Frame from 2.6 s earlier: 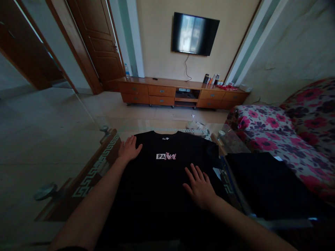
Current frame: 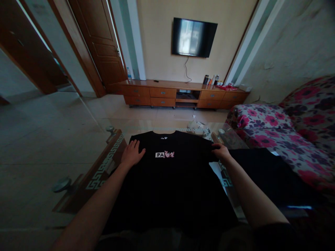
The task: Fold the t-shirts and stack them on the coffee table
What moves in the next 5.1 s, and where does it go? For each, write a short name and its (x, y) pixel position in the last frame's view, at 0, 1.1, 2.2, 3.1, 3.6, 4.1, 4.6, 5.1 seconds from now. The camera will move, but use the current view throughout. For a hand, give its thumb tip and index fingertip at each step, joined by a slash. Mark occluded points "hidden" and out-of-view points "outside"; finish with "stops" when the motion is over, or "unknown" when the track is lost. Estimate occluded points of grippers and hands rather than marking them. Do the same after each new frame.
left hand: (144, 149)/(138, 142) (144, 149)/(139, 142) (144, 149)/(138, 142) (144, 149)/(139, 141) (144, 148)/(138, 141) (142, 145)/(137, 138) (140, 143)/(137, 136) (143, 147)/(142, 140)
right hand: (213, 152)/(212, 146) (191, 162)/(182, 153) (212, 164)/(208, 161) (184, 148)/(187, 141) (188, 145)/(192, 139) (185, 144)/(190, 136) (187, 142)/(193, 136) (183, 144)/(188, 137)

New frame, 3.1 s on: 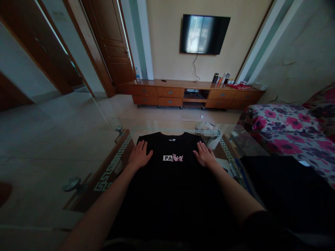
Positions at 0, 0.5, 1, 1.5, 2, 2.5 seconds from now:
left hand: (152, 151)/(147, 142) (152, 151)/(146, 142) (150, 147)/(144, 139) (148, 145)/(145, 137) (151, 149)/(150, 141) (147, 156)/(146, 147)
right hand: (194, 151)/(197, 144) (199, 149)/(203, 143) (195, 147)/(200, 139) (197, 145)/(203, 139) (193, 148)/(199, 140) (208, 153)/(205, 147)

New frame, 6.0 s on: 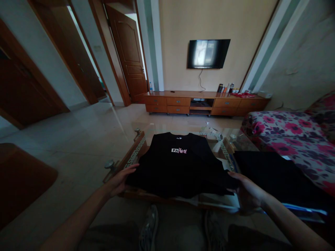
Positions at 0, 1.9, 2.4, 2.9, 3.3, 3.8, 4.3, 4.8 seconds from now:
black t-shirt with pink and white logo: (179, 167) (180, 177) (180, 174) (180, 170) (180, 165) (180, 177) (179, 180) (179, 171)
left hand: (136, 171)/(140, 165) (105, 193)/(111, 192) (111, 189)/(115, 188) (115, 174)/(117, 173) (119, 166)/(119, 163) (99, 191)/(104, 187) (102, 186)/(107, 184) (140, 156)/(137, 156)

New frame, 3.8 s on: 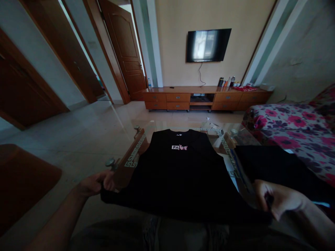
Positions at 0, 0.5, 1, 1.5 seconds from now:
black t-shirt with pink and white logo: (180, 174) (179, 177) (179, 168) (179, 167)
left hand: (97, 189)/(103, 186) (101, 185)/(106, 182) (140, 153)/(136, 154) (140, 156)/(136, 152)

